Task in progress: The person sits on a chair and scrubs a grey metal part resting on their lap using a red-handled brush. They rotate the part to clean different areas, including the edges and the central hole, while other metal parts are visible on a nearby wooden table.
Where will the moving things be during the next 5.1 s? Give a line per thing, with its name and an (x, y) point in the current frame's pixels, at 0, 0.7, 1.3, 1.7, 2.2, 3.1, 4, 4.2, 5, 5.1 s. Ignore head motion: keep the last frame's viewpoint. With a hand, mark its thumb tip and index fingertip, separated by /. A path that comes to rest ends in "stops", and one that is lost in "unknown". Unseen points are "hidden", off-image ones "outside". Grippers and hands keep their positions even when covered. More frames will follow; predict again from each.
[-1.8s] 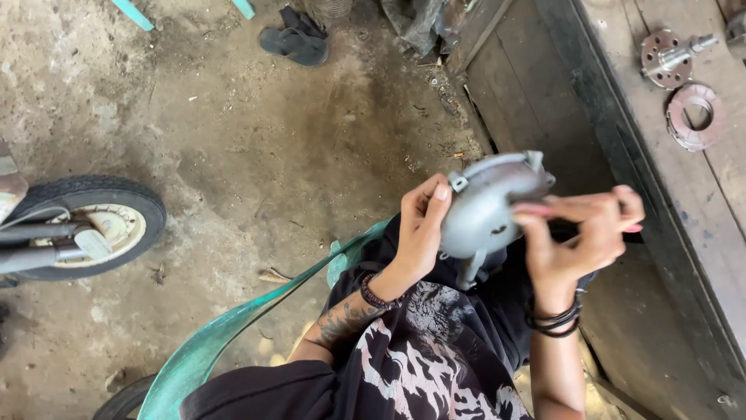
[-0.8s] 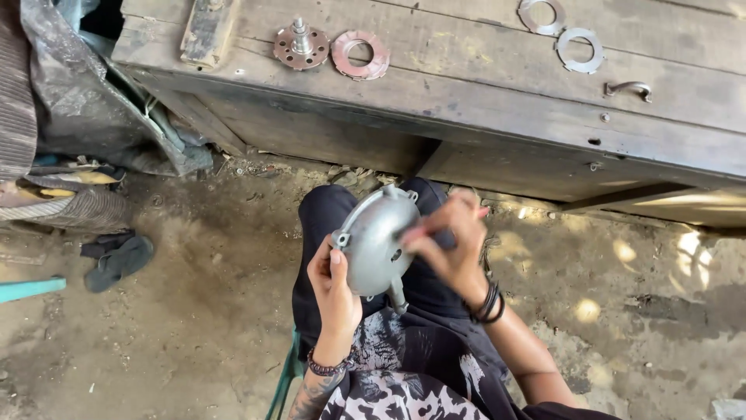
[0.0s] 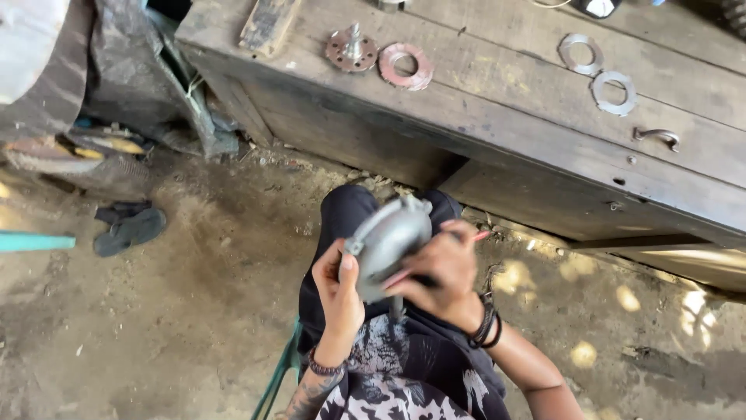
grey round metal cover: (387, 249) (297, 265) (310, 276) (326, 275) (357, 273) (398, 253) stops
red-handled brush: (435, 259) (348, 273) (380, 274) (395, 264) (427, 221) (446, 265) (435, 281) (452, 254) (434, 277) (440, 271)
left hand: (348, 253)/(356, 277) (256, 286)/(278, 302) (271, 300)/(301, 305) (289, 290)/(312, 302) (321, 275)/(335, 293) (392, 219)/(382, 224) (401, 230)/(389, 228) (402, 230)/(390, 229) (395, 235)/(383, 231) (391, 236)/(379, 234)
right hand: (379, 293)/(403, 270) (304, 319)/(323, 290) (346, 309)/(365, 284) (364, 294)/(379, 278) (407, 225)/(421, 230) (408, 254)/(419, 252) (392, 279)/(401, 275) (411, 242)/(422, 237) (392, 275)/(402, 270) (398, 268)/(408, 263)

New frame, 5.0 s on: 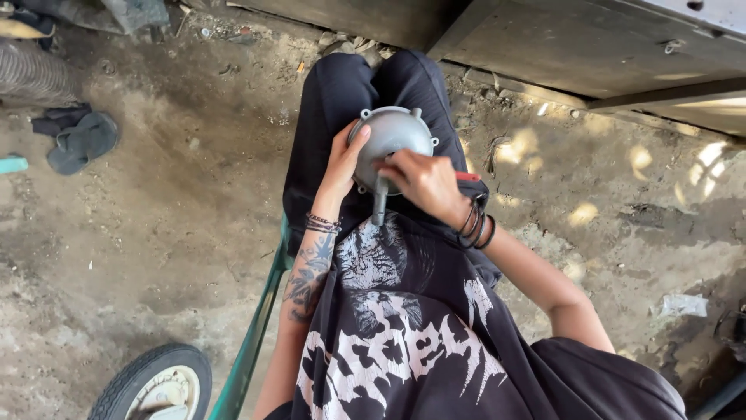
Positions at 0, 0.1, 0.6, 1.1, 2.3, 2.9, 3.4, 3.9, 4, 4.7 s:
red-handled brush: (431, 171) (438, 164) (442, 143) (428, 169) (427, 163) (446, 141) (431, 170) (420, 166) (441, 140) (448, 139)
left hand: (381, 122)/(368, 117) (377, 124)/(364, 121) (382, 118)/(369, 114) (365, 125)/(358, 124) (371, 123)/(364, 121) (378, 114)/(370, 111) stops
right hand: (381, 173)/(393, 166) (388, 164)/(399, 158) (386, 133)/(399, 129) (377, 170)/(387, 165) (373, 161)/(385, 157) (390, 136)/(403, 131) (380, 173)/(391, 168) (370, 173)/(382, 165) (386, 136)/(400, 131) (397, 133)/(407, 128)

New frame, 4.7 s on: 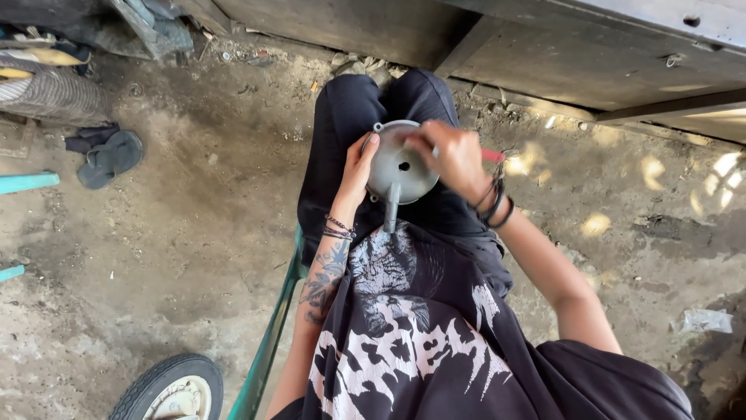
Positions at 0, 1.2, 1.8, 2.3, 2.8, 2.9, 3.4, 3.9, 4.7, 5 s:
red-handled brush: (457, 149) (457, 179) (469, 155) (471, 182) (453, 197) (460, 190) (451, 182) (458, 138) (448, 159) (445, 175)
left hand: (387, 130)/(379, 130) (390, 131)/(379, 130) (387, 126)/(376, 129) (389, 117)/(381, 126) (387, 119)/(379, 128) (387, 120)/(380, 126) (384, 136)/(376, 134) (362, 133)/(371, 134) (369, 123)/(377, 123) (367, 127)/(365, 132)
right hand: (407, 144)/(417, 139) (405, 183)/(416, 176) (423, 153)/(435, 144) (424, 191)/(437, 177) (408, 213)/(422, 200) (416, 206)/(430, 189) (402, 188)/(422, 178) (406, 133)/(431, 126) (413, 138)/(413, 131) (401, 169)/(400, 165)

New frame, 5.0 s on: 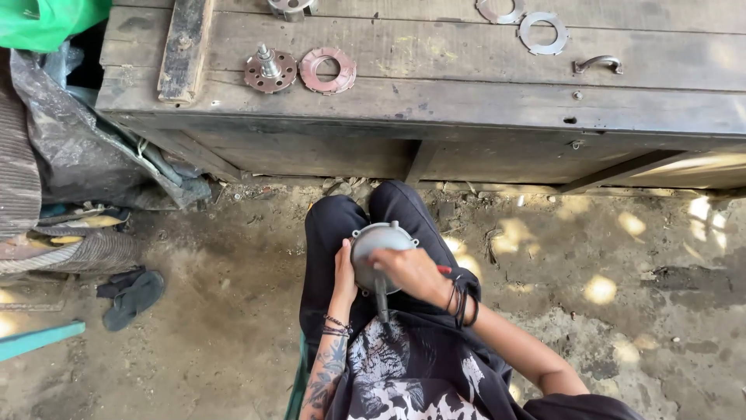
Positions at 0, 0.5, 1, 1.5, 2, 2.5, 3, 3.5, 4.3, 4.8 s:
red-handled brush: (415, 264) (419, 248) (412, 277) (411, 276) (409, 250) (416, 278) (420, 296) (405, 291) (405, 275) (401, 272)
left hand: (346, 234)/(348, 239) (348, 240)/(347, 243) (351, 238)/(350, 242) (363, 242)/(361, 240) (364, 241)/(362, 236) (366, 240)/(365, 235) (353, 233)/(353, 236) (356, 239)/(354, 241) stops
right hand: (377, 264)/(376, 261) (387, 241)/(390, 236) (375, 277)/(375, 274) (395, 261)/(386, 249) (400, 246)/(392, 233) (407, 263)/(407, 247) (409, 275)/(406, 260) (388, 266)/(387, 252) (390, 251)/(389, 237) (386, 247)/(386, 233)

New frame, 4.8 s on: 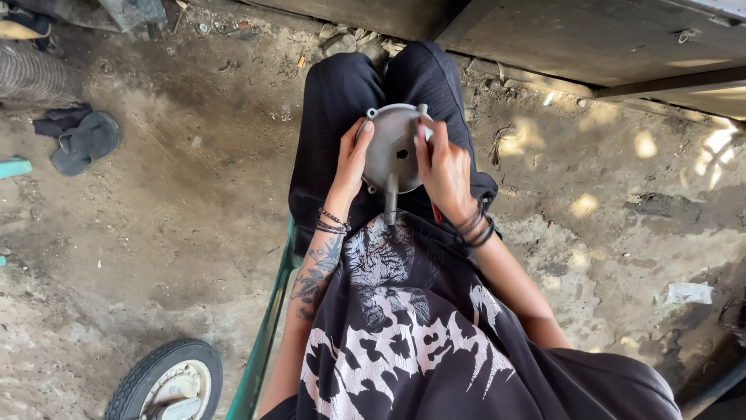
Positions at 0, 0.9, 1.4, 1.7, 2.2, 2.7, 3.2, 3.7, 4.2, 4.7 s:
grey round metal cover: (396, 148) (398, 148) (399, 146) (402, 143) (397, 144) (396, 150) (400, 150) (400, 150) (397, 131) (391, 140)
red-handled brush: (430, 173) (429, 203) (421, 188) (421, 178) (422, 160) (428, 144) (435, 126) (461, 113) (450, 148) (439, 122)
left hand: (379, 121)/(369, 118) (378, 127)/(369, 120) (379, 126)/(371, 120) (380, 119)/(369, 113) (369, 109)/(369, 112) (366, 105)/(372, 107) (391, 111)/(380, 104) (394, 117)/(379, 108) (361, 107)/(358, 112) (360, 108)/(360, 113)
right hand: (418, 138)/(421, 119) (414, 174)/(417, 156) (402, 168)/(404, 162) (382, 173)/(383, 170) (388, 141)/(391, 133) (408, 126)/(411, 118) (413, 125)/(410, 108) (420, 113)/(413, 104) (409, 155)/(401, 148) (392, 137)/(389, 132)

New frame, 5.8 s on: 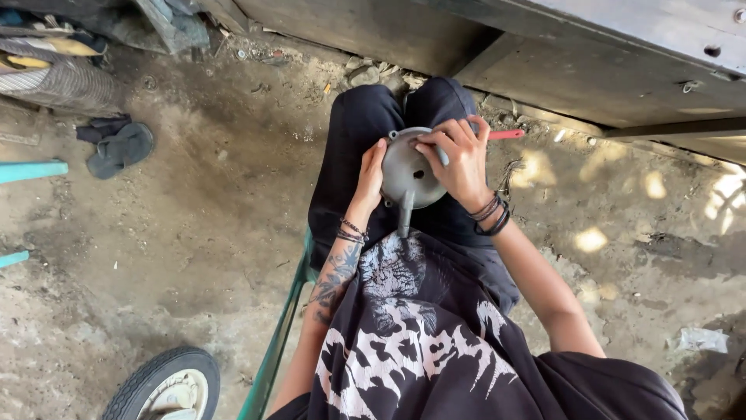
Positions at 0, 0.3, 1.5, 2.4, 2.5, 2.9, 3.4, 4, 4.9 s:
red-handled brush: (471, 136) (463, 149) (462, 155) (461, 155) (461, 154) (451, 154) (463, 136) (476, 151) (478, 173)
right hand: (411, 155)/(418, 149) (408, 162)/(414, 156) (405, 171)/(409, 162) (403, 174)/(410, 167) (401, 171)/(408, 165) (390, 177)/(396, 171) (404, 152)/(411, 144) (422, 160)/(430, 153) (431, 185)/(435, 177)

